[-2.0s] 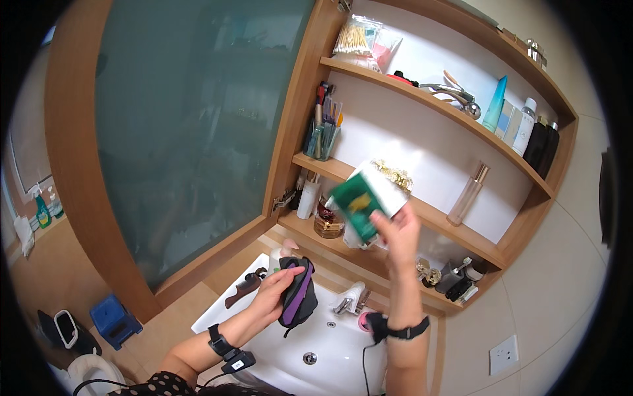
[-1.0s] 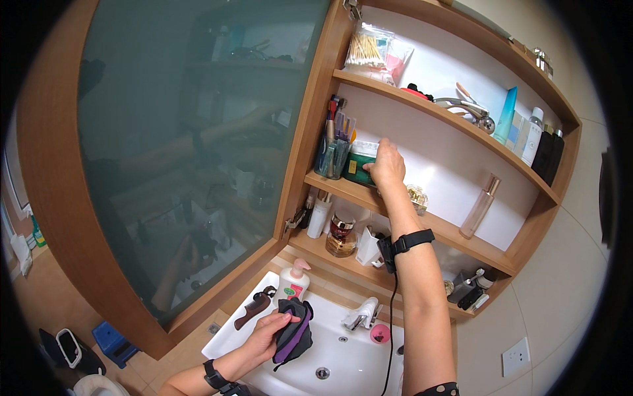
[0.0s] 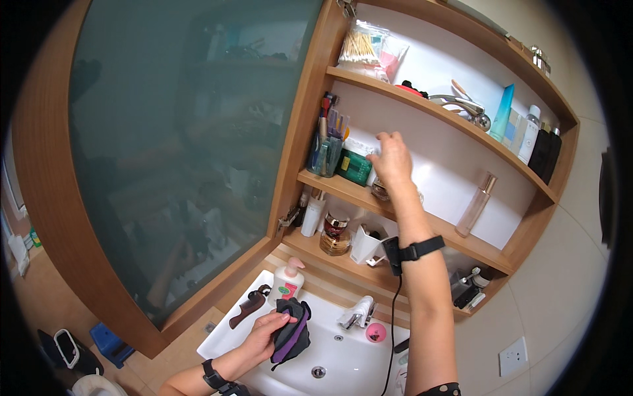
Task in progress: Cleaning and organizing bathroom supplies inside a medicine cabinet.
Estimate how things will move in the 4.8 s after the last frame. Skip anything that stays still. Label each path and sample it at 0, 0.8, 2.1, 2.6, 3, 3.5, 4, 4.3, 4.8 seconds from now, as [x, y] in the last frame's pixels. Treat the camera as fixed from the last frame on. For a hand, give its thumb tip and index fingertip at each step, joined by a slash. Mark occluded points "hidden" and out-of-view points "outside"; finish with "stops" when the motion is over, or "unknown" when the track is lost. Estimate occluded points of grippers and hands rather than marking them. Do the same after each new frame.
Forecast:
gray and purple cloth: [291, 330] [297, 334] [293, 336] [293, 333] [295, 336] [292, 315] [399, 374] outside outside
round gold cream jar: [381, 188] [373, 179] [346, 168] stops
round gold cream jar: [408, 196] [408, 196] [408, 196] [395, 190] [369, 179] stops
left hand: [285, 316]/[294, 321] [292, 318]/[298, 323] [288, 320]/[295, 326] [289, 317]/[294, 322] [288, 320]/[294, 327] [271, 301]/[286, 302] [376, 382]/[392, 373] [381, 395]/[394, 387] outside
right hand: [374, 158]/[381, 140] [373, 187]/[386, 171] [338, 178]/[351, 156] [390, 201]/[398, 178] [360, 190]/[373, 165] [293, 345]/[321, 296] [390, 379]/[416, 354] outside outside

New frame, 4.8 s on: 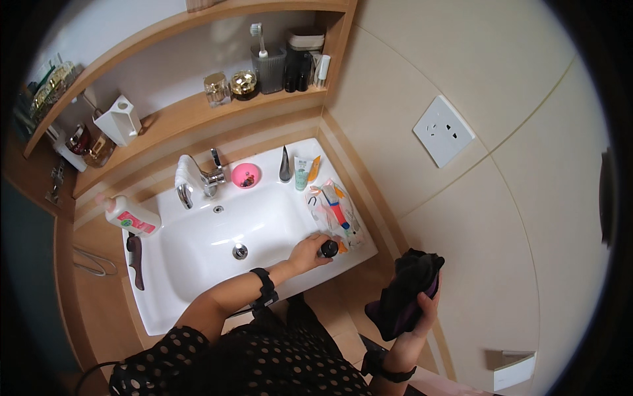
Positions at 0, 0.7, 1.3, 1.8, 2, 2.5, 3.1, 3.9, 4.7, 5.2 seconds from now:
gray and purple cloth: [405, 293] [272, 247] [216, 253] [210, 243] [218, 224] [214, 222] [254, 246] [303, 229] [321, 233] [321, 236]
black spray bottle: [327, 248] [231, 204] [175, 213] [179, 206] [177, 214] [180, 211] [214, 200] outside outside outside
left hand: [330, 262]/[330, 241] [218, 206]/[243, 191] [171, 229]/[193, 193] [172, 216]/[189, 203] [188, 229]/[193, 207] [189, 223]/[193, 196] [239, 214]/[206, 174] outside outside outside
right hand: [425, 296]/[430, 260] [276, 262]/[266, 242] [222, 276]/[199, 258] [203, 243]/[206, 198] [219, 215]/[216, 187] [211, 224]/[207, 192] [256, 192]/[234, 195] [313, 213]/[301, 202] [332, 221]/[317, 206] [333, 222]/[320, 207]

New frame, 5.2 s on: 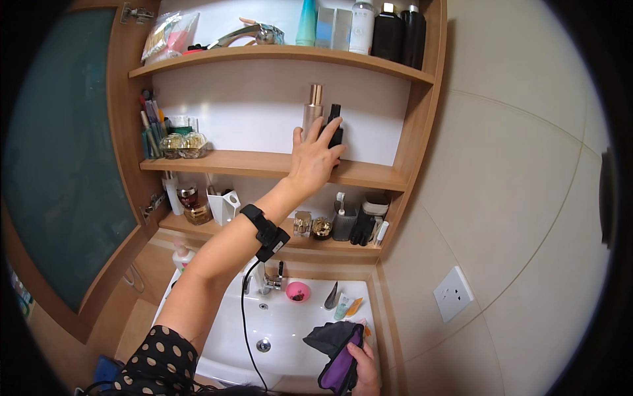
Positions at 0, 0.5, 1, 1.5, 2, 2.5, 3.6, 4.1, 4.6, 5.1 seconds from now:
gray and purple cloth: [336, 352] [366, 353] [387, 355] [379, 365] [370, 361] [306, 317] [266, 355] [316, 326] [343, 342] [348, 359]
black squeeze tube: [331, 296] [331, 296] [331, 296] [333, 298] [314, 300] [288, 305] [262, 313] [294, 298] [368, 148] [387, 143]
left hand: [336, 163]/[342, 151] [329, 153]/[336, 143] [339, 249]/[350, 241] [325, 297]/[339, 290] [313, 291]/[312, 290] [285, 300]/[292, 301] [265, 282]/[264, 281] [274, 294]/[271, 288] [354, 137]/[349, 132] [386, 113]/[383, 106]
right hand: [349, 345]/[345, 333] [377, 345]/[374, 334] [404, 349]/[398, 336] [395, 359]/[393, 348] [385, 352]/[383, 342] [301, 330]/[302, 309] [266, 349]/[262, 326] [338, 313]/[333, 304] [352, 337]/[360, 322] [362, 353]/[364, 342]

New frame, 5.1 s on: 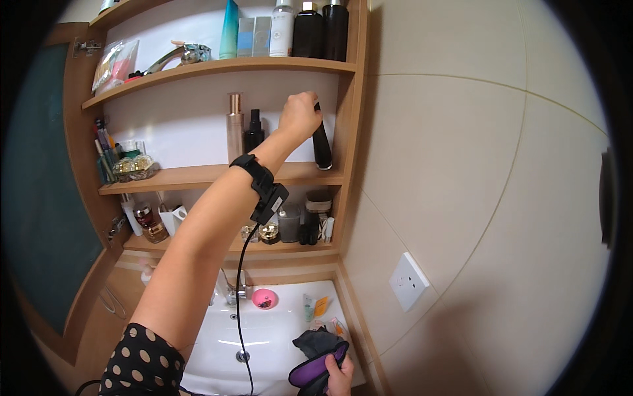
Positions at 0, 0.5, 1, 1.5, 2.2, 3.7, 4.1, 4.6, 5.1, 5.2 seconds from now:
gray and purple cloth: [318, 360] [329, 362] [336, 356] [346, 358] [302, 329] [265, 350] [298, 339] [317, 356] [332, 357] [336, 355]
black squeeze tube: [320, 139] [330, 137] [335, 140] stops
mint green tube: hidden hidden hidden [310, 307] [294, 306] [253, 296] [265, 175] [312, 135] [320, 137] [314, 138]
left hand: [316, 109]/[314, 103] [333, 148]/[326, 139] [338, 160]/[321, 149] [308, 297]/[315, 285] [288, 302]/[289, 307] [247, 316]/[256, 281] [270, 199]/[267, 153] [320, 134]/[312, 111] [326, 135]/[306, 112] [323, 135]/[304, 108]
right hand: [330, 353]/[331, 342] [337, 355]/[339, 345] [351, 350]/[351, 339] [361, 353]/[361, 344] [304, 326]/[308, 310] [268, 329]/[268, 318] [293, 331]/[303, 315] [314, 354]/[324, 336] [328, 355]/[335, 338] [337, 356]/[345, 337]

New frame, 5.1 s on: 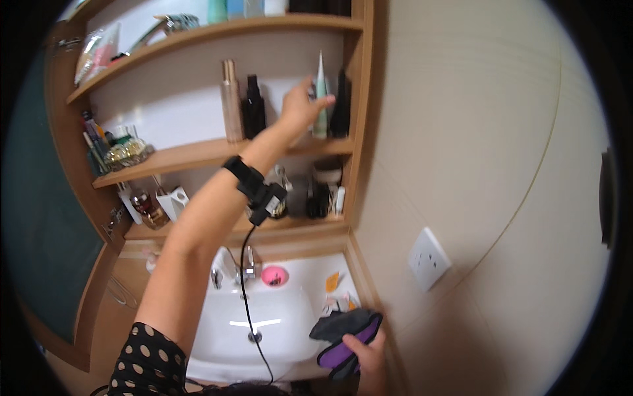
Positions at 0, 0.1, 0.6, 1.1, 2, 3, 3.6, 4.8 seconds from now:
gray and purple cloth: [345, 340] [349, 337] [353, 374] [352, 352] [257, 310] [256, 305] [263, 324] [236, 311]
orange tube with white cap: [332, 283] [332, 283] [332, 283] [324, 283] [227, 311] [216, 298] [235, 298] [233, 302]
left hand: [327, 96]/[303, 73] [325, 96]/[301, 68] [327, 278]/[327, 262] [314, 278]/[316, 281] [221, 311]/[238, 307] [200, 296]/[221, 292] [212, 290]/[233, 289] [231, 304]/[246, 290]
right hand: [340, 337]/[347, 319] [351, 339]/[357, 317] [358, 392]/[350, 364] [349, 356]/[353, 334] [256, 325]/[246, 302] [262, 318]/[248, 295] [259, 312]/[272, 290] [237, 315]/[230, 288]

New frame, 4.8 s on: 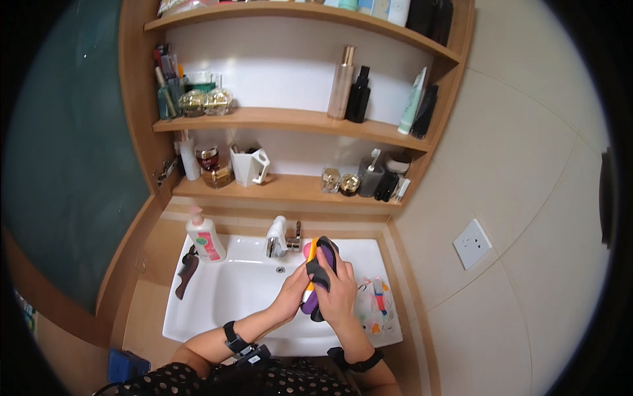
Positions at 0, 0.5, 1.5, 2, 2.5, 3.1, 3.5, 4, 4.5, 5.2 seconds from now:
gray and purple cloth: [319, 275] [318, 301] [386, 311] [382, 307] [379, 307] [376, 310] [373, 309] [349, 301] [329, 297] [324, 282]
black spray bottle: [359, 98] [359, 98] [359, 98] [359, 98] [353, 101] [366, 103] [372, 103] stops
orange tube with white cap: [311, 267] [298, 237] [389, 105] [395, 107] stops
tall rose-gold bottle: [341, 83] [341, 83] [341, 83] [341, 83] [336, 85] [348, 87] [351, 87] stops
left hand: [308, 270]/[318, 259] [293, 233]/[308, 227] [393, 115]/[384, 93] [376, 106]/[362, 82] [342, 110]/[324, 86] [351, 113]/[338, 88] [352, 110]/[335, 83] [293, 93]/[280, 63] [225, 57]/[212, 31] outside
right hand: [316, 280]/[319, 252] [316, 302]/[318, 278] [389, 310]/[389, 300] [382, 311]/[380, 301] [381, 308]/[378, 302] [378, 311]/[377, 303] [374, 311]/[373, 300] [351, 301]/[353, 292] [329, 298]/[327, 294] [333, 292]/[331, 292]

